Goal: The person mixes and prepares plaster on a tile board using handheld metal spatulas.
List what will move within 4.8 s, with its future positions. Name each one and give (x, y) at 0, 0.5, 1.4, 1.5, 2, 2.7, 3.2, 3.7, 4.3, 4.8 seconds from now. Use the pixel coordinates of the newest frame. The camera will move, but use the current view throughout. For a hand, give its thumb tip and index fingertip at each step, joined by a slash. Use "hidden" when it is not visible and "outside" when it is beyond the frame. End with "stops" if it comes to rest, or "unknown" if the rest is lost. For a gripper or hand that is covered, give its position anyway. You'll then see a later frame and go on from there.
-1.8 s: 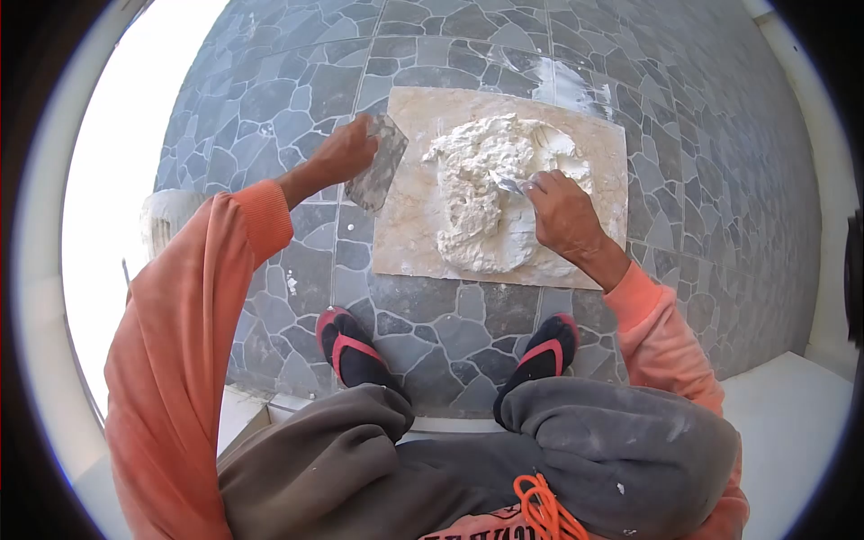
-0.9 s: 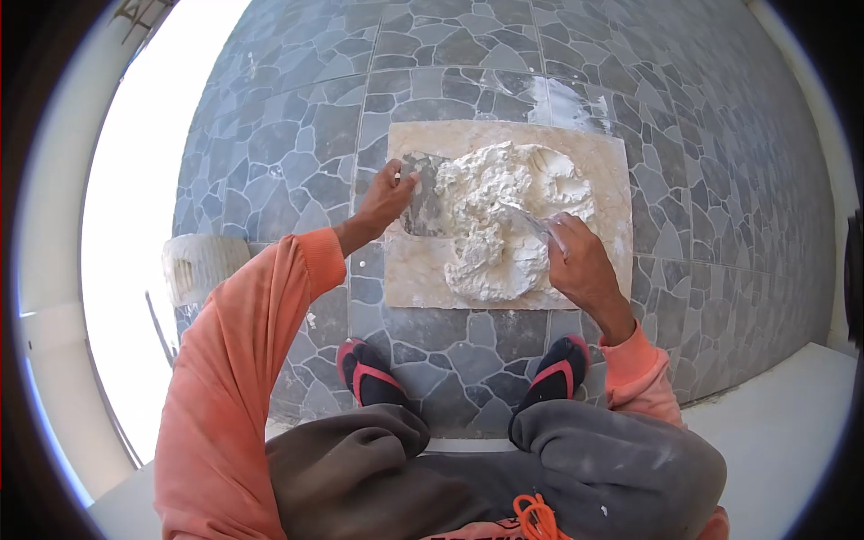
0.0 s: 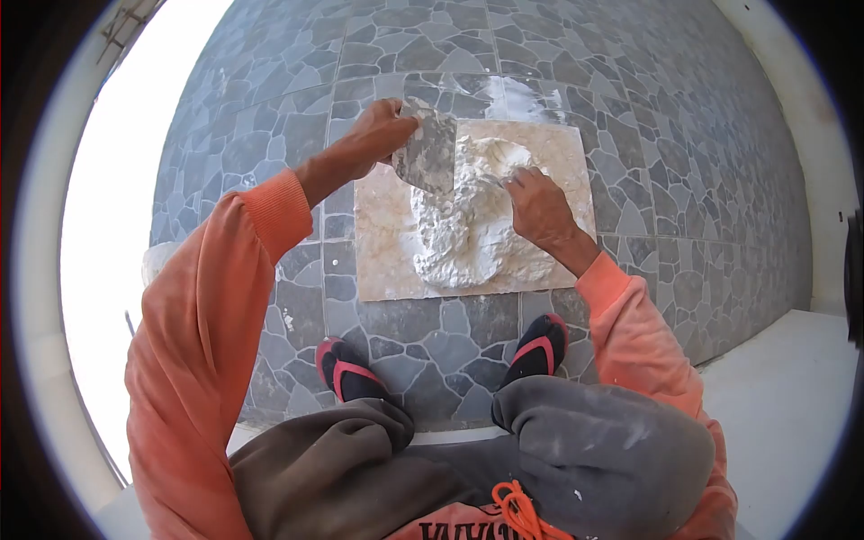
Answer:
dull gray wide metal spatula: (427, 148) (365, 189) stops
shiny bluish metal spatula: (509, 180) (472, 211) (464, 197) (467, 208) (481, 195) (483, 169) (503, 189) (475, 175) (479, 183) (481, 184)
left hand: (421, 118)/(415, 119) (362, 158)/(359, 145) (363, 160)/(360, 151) stops
right hand: (514, 199)/(510, 190) (495, 232)/(496, 229) (490, 220)/(487, 218) (492, 219)/(490, 218) (506, 201)/(505, 201) (507, 181)/(505, 182) (525, 192)/(519, 190) (500, 186)/(496, 184) (498, 182)/(497, 184) (504, 189)/(502, 188)

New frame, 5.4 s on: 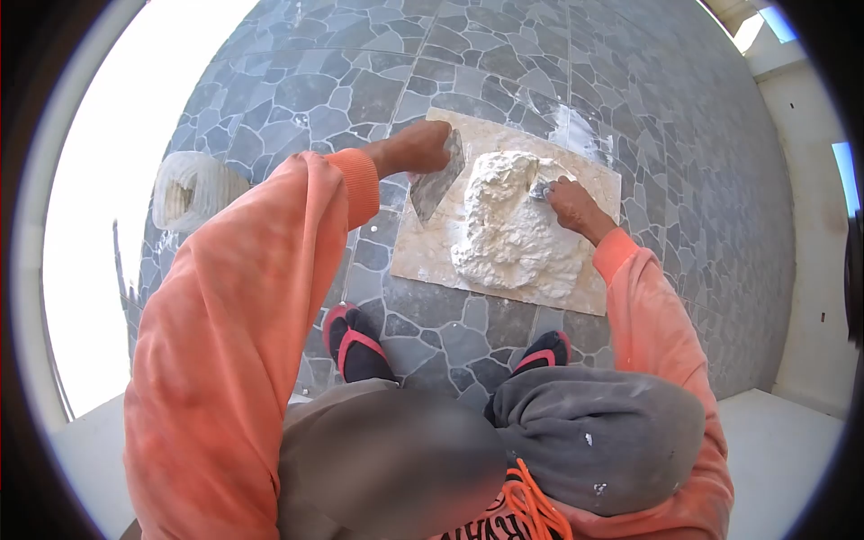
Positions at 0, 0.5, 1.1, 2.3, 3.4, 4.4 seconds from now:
shiny bluish metal spatula: (540, 192) (558, 180) (555, 174) (531, 198) (536, 187) (502, 217)
right hand: (559, 204)/(555, 204) (574, 184)/(571, 184) (567, 183)/(563, 180) (543, 207)/(542, 211) (555, 201)/(551, 202) (521, 241)/(518, 236)

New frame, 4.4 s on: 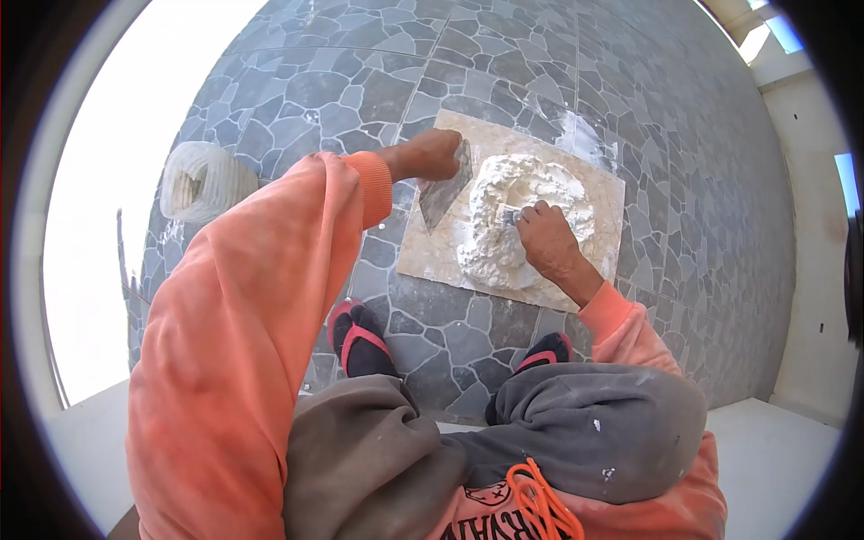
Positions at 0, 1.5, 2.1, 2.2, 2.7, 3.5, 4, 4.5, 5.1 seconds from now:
shiny bluish metal spatula: (510, 217) (483, 261) (498, 217) (496, 226) (486, 203) (504, 207) (515, 168) (485, 198) (510, 163)
left hand: (451, 161)/(449, 154) (445, 161)/(443, 154) (434, 154)/(434, 146) stops
right hand: (528, 241)/(525, 236) (492, 283)/(492, 269) (513, 241)/(512, 235) (513, 244)/(512, 240) (502, 224)/(501, 217) (515, 224)/(515, 224) (526, 191)/(523, 189) (499, 214)/(497, 214) (530, 178)/(525, 175)

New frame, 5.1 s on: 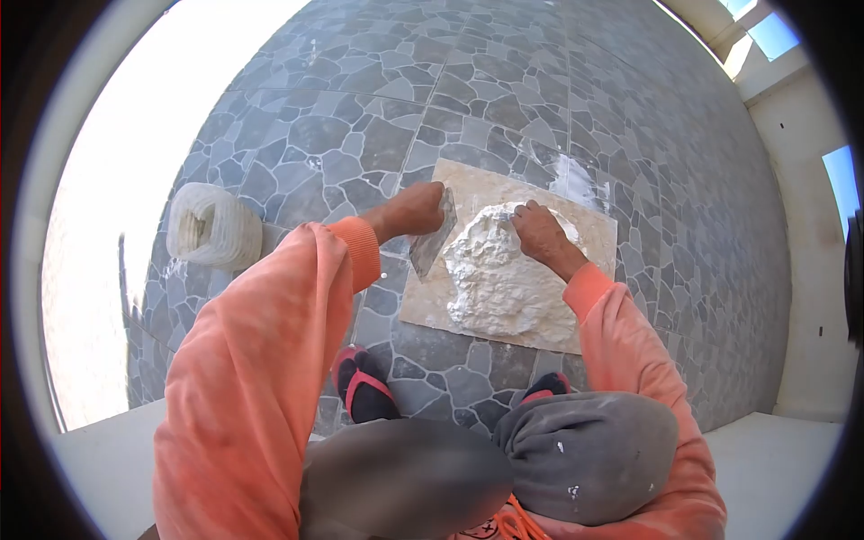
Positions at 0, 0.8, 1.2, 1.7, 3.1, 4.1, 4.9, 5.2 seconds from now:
dull gray wide metal spatula: (432, 239) (434, 239) (436, 241) (419, 240) (423, 242) (464, 233) (630, 270) (591, 254)
shiny bluish metal spatula: (505, 216) (486, 243) (505, 222) (504, 229) (522, 229) (526, 234) (608, 291) (622, 305)
left hand: (436, 208)/(435, 203) (436, 209)/(435, 202) (435, 212)/(434, 204) (425, 213)/(421, 205) (426, 214)/(423, 205) (468, 205)/(459, 197) (625, 273)/(625, 251) (595, 249)/(592, 228)
right hand: (525, 230)/(519, 227) (505, 251)/(505, 253) (523, 237)/(517, 236) (519, 240)/(516, 241) (539, 240)/(536, 236) (544, 243)/(537, 238) (609, 289)/(600, 287) (635, 310)/(627, 310)

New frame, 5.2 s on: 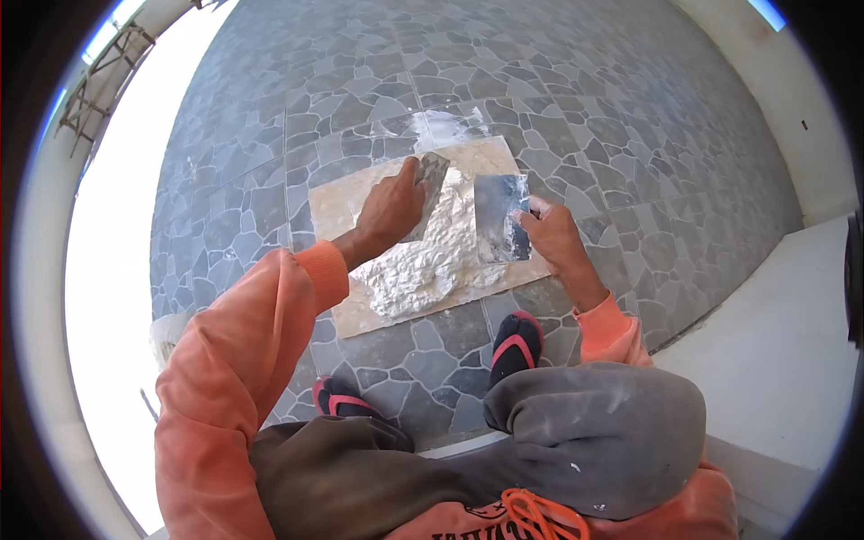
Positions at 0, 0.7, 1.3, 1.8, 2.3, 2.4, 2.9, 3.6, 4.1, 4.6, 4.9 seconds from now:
dull gray wide metal spatula: (427, 192) (444, 208) (455, 207) (408, 205) (415, 225) (419, 229) (392, 188) (360, 221) (390, 225) (422, 232) (443, 195)
shiny bluish metal spatula: (501, 216) (465, 220) (480, 204) (499, 215) (480, 220) (456, 209) (439, 204) (544, 271) (486, 288) (471, 274) (450, 233)
left hand: (424, 185)/(414, 169) (430, 220)/(430, 200) (447, 210)/(442, 206) (389, 212)/(394, 207) (377, 233)/(391, 228) (386, 243)/(397, 238) (383, 193)/(386, 175) (358, 209)/(359, 195) (386, 217)/(381, 199) (421, 224)/(413, 204) (430, 215)/(429, 193)
right hand: (517, 213)/(514, 216) (470, 245)/(469, 235) (472, 241)/(469, 232) (529, 221)/(527, 211) (488, 222)/(484, 215) (471, 211)/(468, 204) (467, 210)/(460, 208) (556, 267)/(559, 264) (497, 283)/(497, 272) (480, 267)/(477, 258) (447, 229)/(442, 221)

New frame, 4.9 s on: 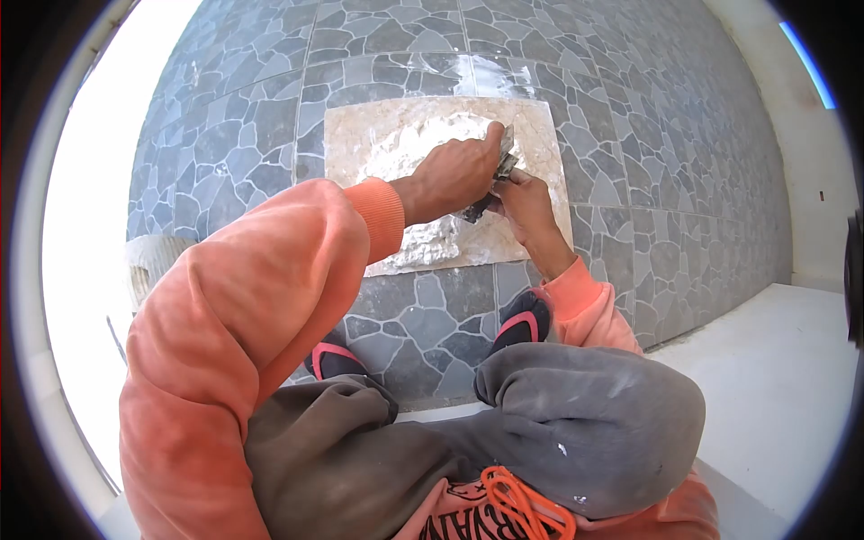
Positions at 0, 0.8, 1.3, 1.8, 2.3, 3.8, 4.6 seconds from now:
dull gray wide metal spatula: (502, 146) (432, 144) (471, 151) (476, 134) (436, 133) (413, 56) (519, 61)
shiny bluish metal spatula: (491, 186) (557, 195) (523, 182) (496, 158) (553, 158) (533, 82) (499, 282)
left hand: (483, 163)/(487, 139) (433, 129)/(423, 111) (466, 140)/(458, 122) (471, 139)/(463, 118) (435, 116)/(422, 100) (414, 38)/(407, 24) (522, 47)/(528, 32)
right hand: (490, 182)/(484, 171) (570, 192)/(568, 186) (534, 176)/(531, 172) (510, 153)/(506, 148) (566, 151)/(560, 146) (556, 71)/(548, 75) (513, 291)/(517, 282)

